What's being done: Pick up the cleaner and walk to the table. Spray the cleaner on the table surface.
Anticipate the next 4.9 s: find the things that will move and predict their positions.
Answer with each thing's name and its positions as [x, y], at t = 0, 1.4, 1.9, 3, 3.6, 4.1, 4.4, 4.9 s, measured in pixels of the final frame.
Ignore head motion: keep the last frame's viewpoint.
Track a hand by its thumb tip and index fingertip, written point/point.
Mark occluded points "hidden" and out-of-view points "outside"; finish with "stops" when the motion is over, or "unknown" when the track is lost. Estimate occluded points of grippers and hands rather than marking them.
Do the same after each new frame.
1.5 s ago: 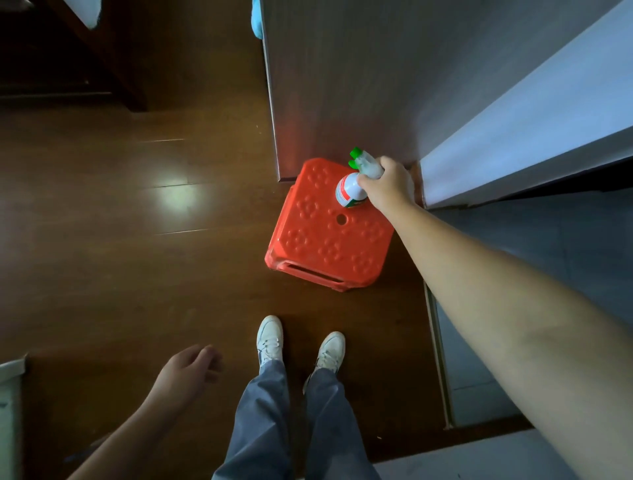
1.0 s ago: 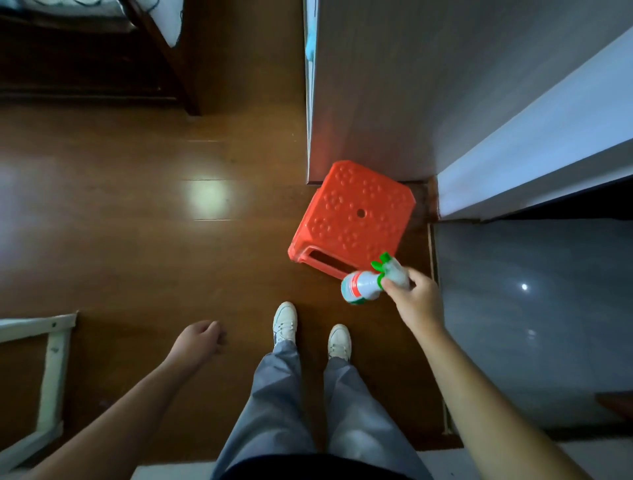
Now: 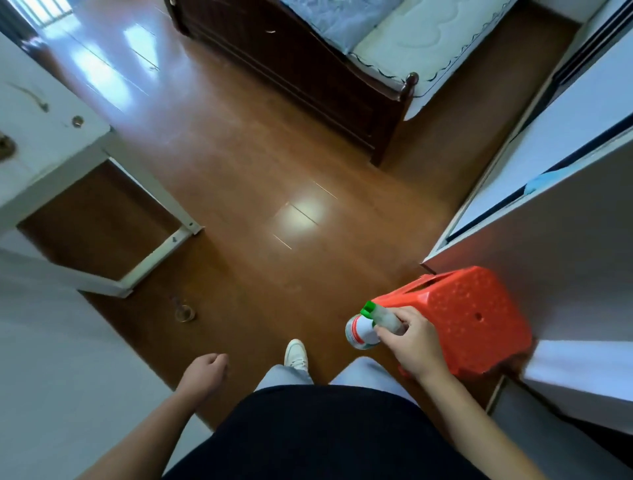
white and green spray bottle: [367, 329] [291, 56] [231, 2] outside outside outside outside outside
left hand: [226, 358]/[231, 374] [193, 103]/[202, 111] [167, 88]/[179, 92] [52, 44]/[65, 44] [38, 47]/[49, 47] outside/[0, 59] outside outside
right hand: [378, 331]/[379, 319] [297, 56]/[297, 44] [233, 2]/outside outside outside outside outside outside

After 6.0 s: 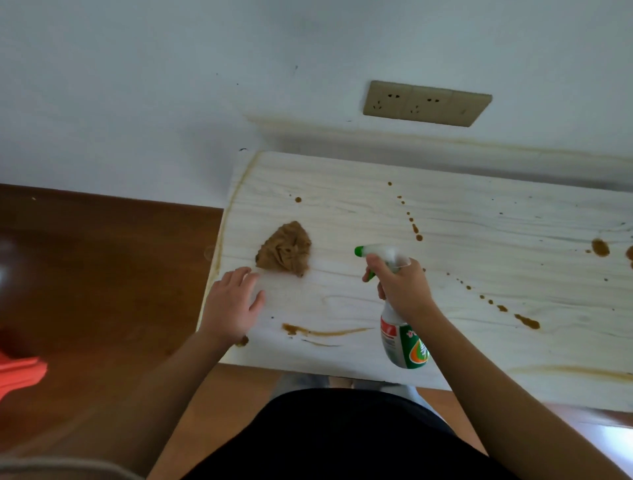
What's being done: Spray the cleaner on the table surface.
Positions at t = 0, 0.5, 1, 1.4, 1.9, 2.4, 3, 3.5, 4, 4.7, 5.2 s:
white and green spray bottle: [399, 322] [383, 324] [379, 327] [370, 305] [355, 266] [354, 269] [383, 296] [384, 297] [365, 212] [321, 158] [311, 147]
left hand: [260, 293]/[256, 279] [254, 310]/[252, 291] [259, 316]/[256, 294] [261, 313]/[256, 292] [263, 311]/[257, 289] [262, 312]/[256, 290] [263, 312]/[256, 290] [264, 313]/[257, 290] stops
right hand: [370, 254]/[368, 277] [348, 257]/[351, 280] [341, 259]/[346, 279] [318, 245]/[327, 267] [306, 216]/[321, 241] [295, 226]/[311, 251] [336, 239]/[352, 264] [340, 238]/[345, 255] [361, 192]/[367, 186] [315, 131]/[322, 125] [314, 151]/[323, 144]

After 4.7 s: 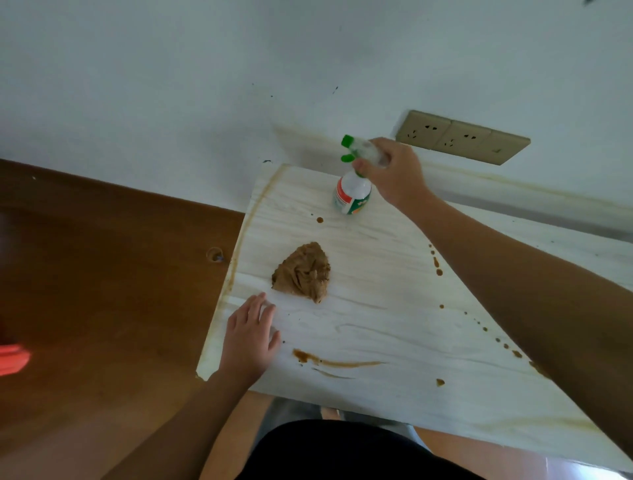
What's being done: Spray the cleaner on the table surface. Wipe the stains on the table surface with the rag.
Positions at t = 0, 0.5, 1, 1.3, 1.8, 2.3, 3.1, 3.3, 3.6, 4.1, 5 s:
white and green spray bottle: [355, 185] [345, 170] stops
brown rag: [303, 272] [303, 272] [303, 272] [302, 272] [342, 291] [350, 291] [339, 248] [307, 230] [327, 260] [297, 205] [273, 181]
left hand: [276, 337]/[270, 312] [278, 338]/[271, 312] [277, 336]/[271, 311] [278, 333]/[271, 308] [281, 331]/[272, 309] [294, 308]/[288, 282] [287, 304]/[283, 279] stops
right hand: [354, 159]/[361, 152] [347, 177]/[356, 169] [339, 287]/[340, 289] [311, 273]/[318, 279] [353, 287]/[357, 277] [353, 309]/[349, 301] [341, 271]/[338, 243] [304, 252]/[304, 224] [324, 285]/[326, 256] [293, 225]/[295, 200] [267, 201]/[269, 179]

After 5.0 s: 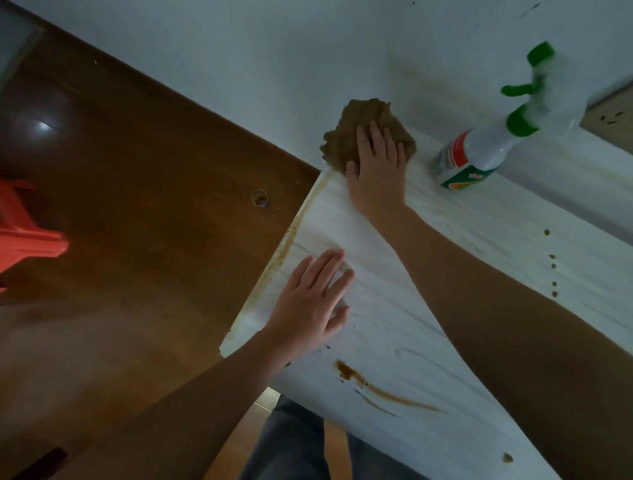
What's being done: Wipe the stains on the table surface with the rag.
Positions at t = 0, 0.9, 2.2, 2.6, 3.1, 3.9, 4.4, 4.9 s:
brown rag: [366, 137] [329, 211] [297, 264] [281, 310] [432, 265] [427, 393] [399, 406] [308, 345]
left hand: [345, 305]/[345, 269] [333, 306]/[333, 281] [233, 388]/[232, 356] [225, 343]/[222, 311] [302, 310]/[308, 281] [308, 316]/[312, 283] [306, 317]/[314, 285] [291, 285]/[320, 261]
right hand: [353, 162]/[364, 132] [325, 241]/[320, 210] [299, 296]/[293, 259] [281, 348]/[274, 308] [419, 292]/[433, 257] [405, 420]/[431, 388] [370, 418]/[396, 391] [290, 366]/[310, 338]

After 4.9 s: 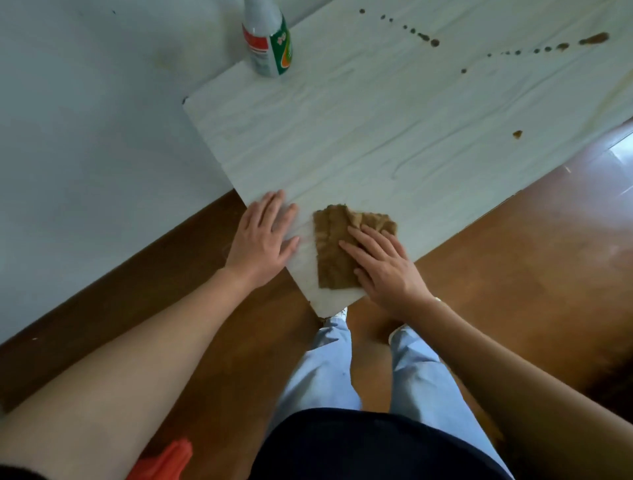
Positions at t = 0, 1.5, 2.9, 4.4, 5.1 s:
brown rag: [351, 245] [355, 244] [436, 195] [445, 71] [326, 16]
left hand: [297, 235]/[290, 203] [293, 235]/[289, 203] [370, 212]/[348, 190] [371, 140]/[342, 130] [346, 151]/[320, 135]
right hand: [360, 268]/[346, 240] [356, 274]/[352, 243] [443, 226]/[438, 191] [452, 107]/[432, 78] [333, 41]/[314, 15]

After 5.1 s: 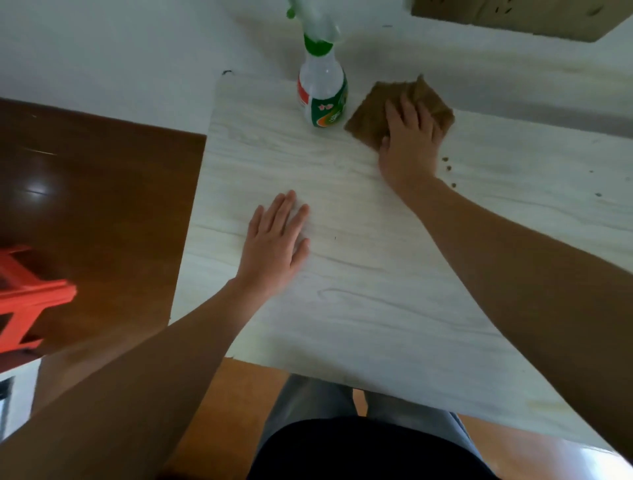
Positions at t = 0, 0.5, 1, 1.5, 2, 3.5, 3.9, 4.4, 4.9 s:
brown rag: [400, 115] [371, 194] [365, 127] [320, 139] [388, 152] [481, 205] [492, 145] [553, 153] [404, 143]
left hand: [305, 238]/[302, 205] [305, 239]/[302, 207] [305, 239]/[296, 205] [284, 237]/[267, 206] [283, 238]/[267, 205] [374, 241]/[366, 207] stops
right hand: [385, 140]/[393, 104] [375, 229]/[367, 194] [358, 163]/[350, 131] [314, 172]/[305, 138] [388, 186]/[389, 152] [487, 240]/[479, 209] [469, 184]/[468, 152] [536, 183]/[546, 150] [405, 180]/[395, 150]

